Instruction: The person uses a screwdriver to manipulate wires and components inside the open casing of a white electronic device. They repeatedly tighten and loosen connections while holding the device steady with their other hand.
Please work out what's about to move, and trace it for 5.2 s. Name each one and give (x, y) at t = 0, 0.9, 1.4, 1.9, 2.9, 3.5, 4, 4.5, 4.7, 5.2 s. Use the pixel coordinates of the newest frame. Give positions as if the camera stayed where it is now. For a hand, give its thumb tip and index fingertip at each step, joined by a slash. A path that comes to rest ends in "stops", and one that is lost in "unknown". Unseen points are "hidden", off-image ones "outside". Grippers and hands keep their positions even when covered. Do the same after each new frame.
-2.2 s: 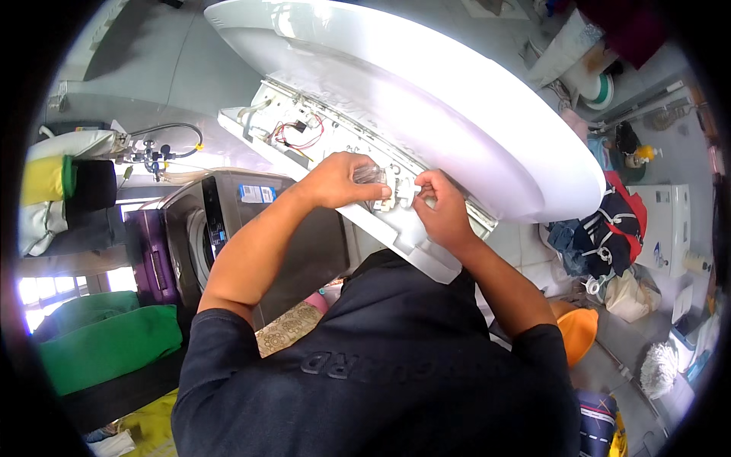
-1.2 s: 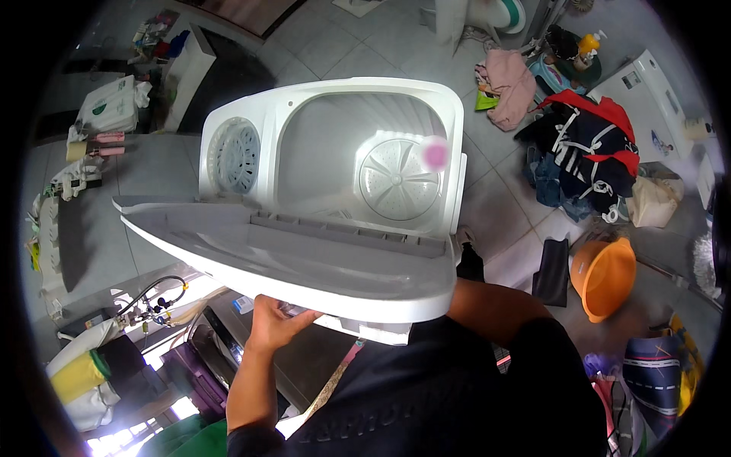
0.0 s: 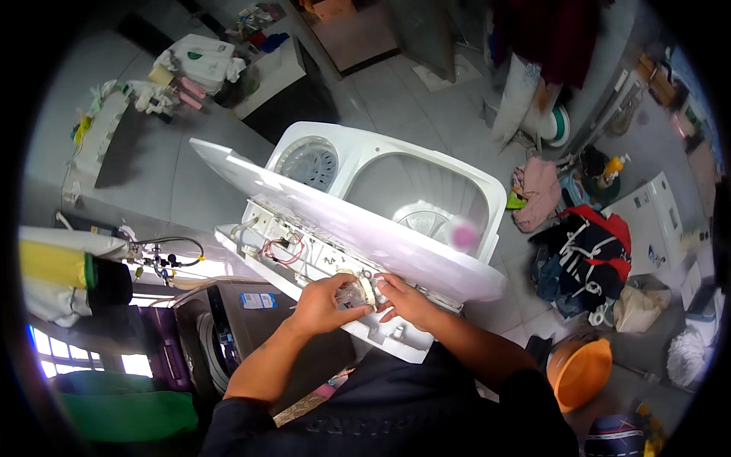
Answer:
screwdriver with clear and yellow handle: (349, 295) (342, 274) (279, 252) (303, 273) (341, 278) (346, 279) (350, 278) (351, 269) stops
small translucent timer switch with wires: (370, 290) (390, 284) (400, 286) (405, 292) (399, 292) stops
left hand: (367, 311)/(352, 281) (344, 281)/(345, 264) (251, 233)/(279, 233) (292, 257)/(304, 259) (340, 282)/(344, 270) (347, 283)/(350, 272) (350, 281)/(352, 271) (359, 277)/(349, 264) (362, 276)/(353, 257) (353, 278)/(350, 259)
right hand: (379, 281)/(372, 280) (400, 261)/(386, 270) (408, 267)/(399, 267) (416, 283)/(422, 267) (410, 306)/(424, 281) (395, 307)/(408, 275) stops

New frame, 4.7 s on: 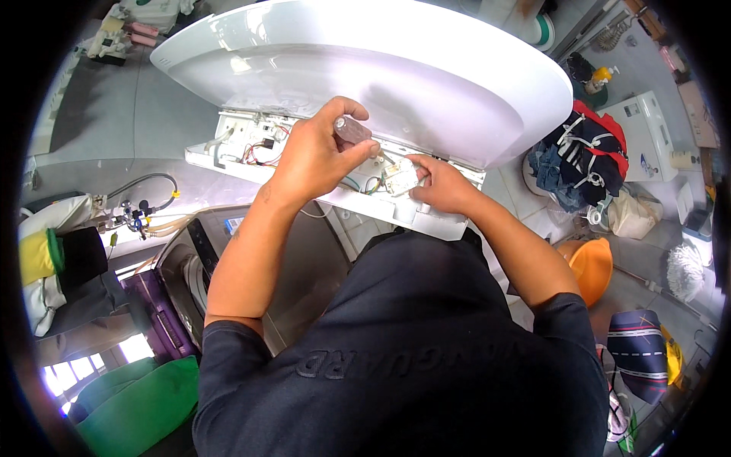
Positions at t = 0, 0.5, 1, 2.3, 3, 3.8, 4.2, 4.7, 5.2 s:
screwdriver with clear and yellow handle: (362, 139) (365, 141) (363, 148) (349, 163) (347, 158) stops
left hand: (375, 146)/(361, 128) (366, 146)/(360, 127) (345, 154)/(354, 136) (327, 171)/(332, 155) (322, 158)/(323, 141) (323, 154)/(318, 131) (322, 148)/(320, 132) (325, 150)/(327, 124) (325, 148)/(326, 122)
right hand: (411, 195)/(408, 159) (408, 195)/(407, 160) (403, 197)/(405, 159) (398, 199)/(393, 164) stops

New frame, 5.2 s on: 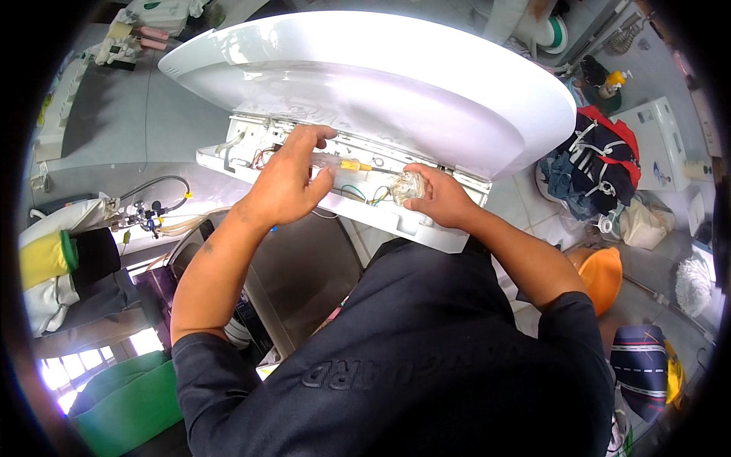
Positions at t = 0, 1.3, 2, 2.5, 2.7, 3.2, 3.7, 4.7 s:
screwdriver with clear and yellow handle: (349, 165) (349, 163) (343, 175) (343, 174) (344, 177) (315, 168) (325, 167) (363, 198)
left hand: (329, 158)/(330, 132) (336, 166)/(327, 157) (336, 183)/(332, 169) (334, 179)/(333, 171) (332, 176)/(327, 175) (300, 172)/(301, 163) (308, 183)/(316, 166) (343, 209)/(355, 191)

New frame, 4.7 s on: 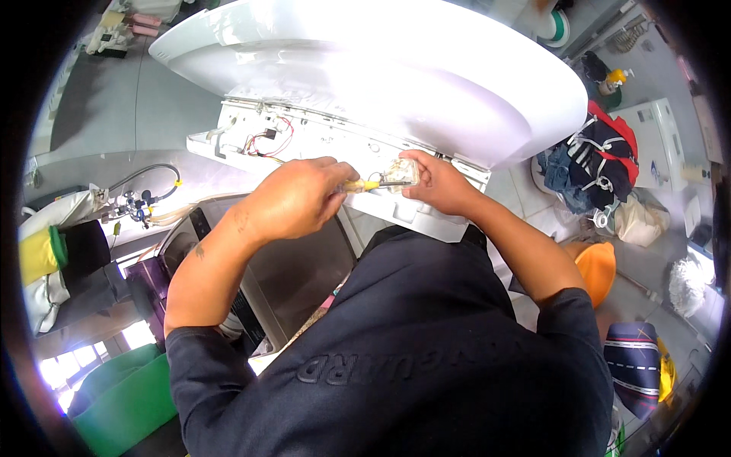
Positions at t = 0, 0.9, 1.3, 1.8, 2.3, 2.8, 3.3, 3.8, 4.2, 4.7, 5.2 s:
screwdriver with clear and yellow handle: (359, 185) (376, 180) (367, 176) (367, 168) (364, 171) (351, 172) (351, 170) (354, 170) (358, 176) (370, 166) (372, 172)
left hand: (338, 197)/(350, 178) (349, 196)/(373, 185) (351, 182)/(352, 168) (345, 164)/(354, 150) (340, 161)/(335, 158) (323, 160)/(319, 159) (327, 161)/(322, 158) (327, 169)/(324, 163) (329, 188)/(333, 172) (337, 173)/(359, 157) (345, 177)/(357, 160)

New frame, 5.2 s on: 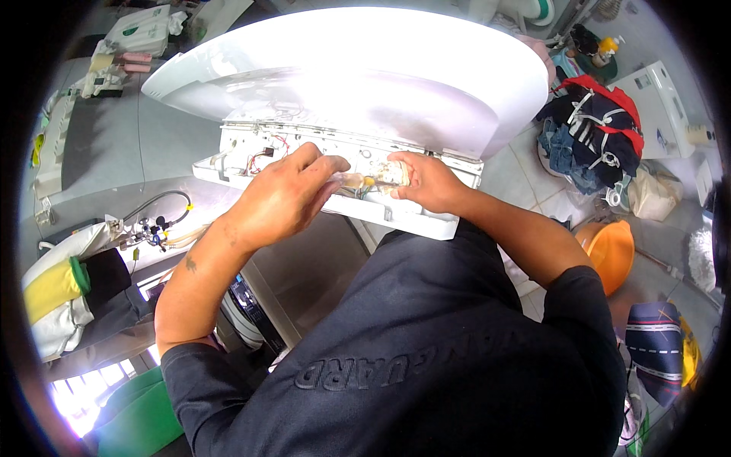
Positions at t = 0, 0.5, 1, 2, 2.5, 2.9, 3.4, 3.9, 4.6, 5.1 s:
left hand: (332, 188)/(340, 170) (322, 185)/(335, 159) (333, 177)/(338, 156) (335, 177)/(335, 153) (333, 171)/(334, 146) (337, 170)/(341, 142) (335, 172)/(345, 147) (344, 167)/(346, 139) (353, 173)/(354, 145) (358, 161)/(345, 145)
right hand: (394, 195)/(391, 159) (394, 196)/(391, 161) (394, 194)/(390, 159) (395, 194)/(392, 159) (397, 195)/(394, 159) (395, 194)/(394, 159) (398, 195)/(396, 159) (400, 194)/(400, 158) (406, 191)/(403, 157) (411, 187)/(407, 154)

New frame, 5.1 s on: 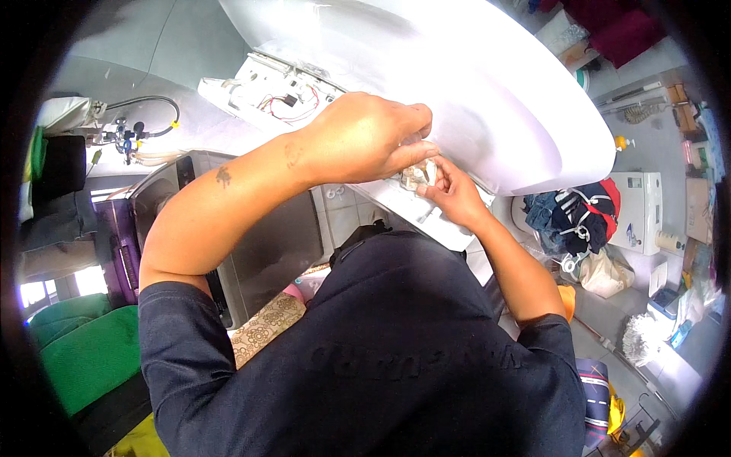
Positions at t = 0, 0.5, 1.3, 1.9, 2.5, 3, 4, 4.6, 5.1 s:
screwdriver with clear and yellow handle: (413, 163) (379, 156) (378, 155) (376, 158) (370, 154) stops
left hand: (421, 151)/(412, 130) (376, 152)/(370, 136) (363, 158)/(374, 144) (359, 156)/(371, 142) (353, 140)/(361, 125) (351, 137)/(357, 117) (360, 134)/(362, 109) (361, 140)/(370, 120) (355, 134)/(360, 118)

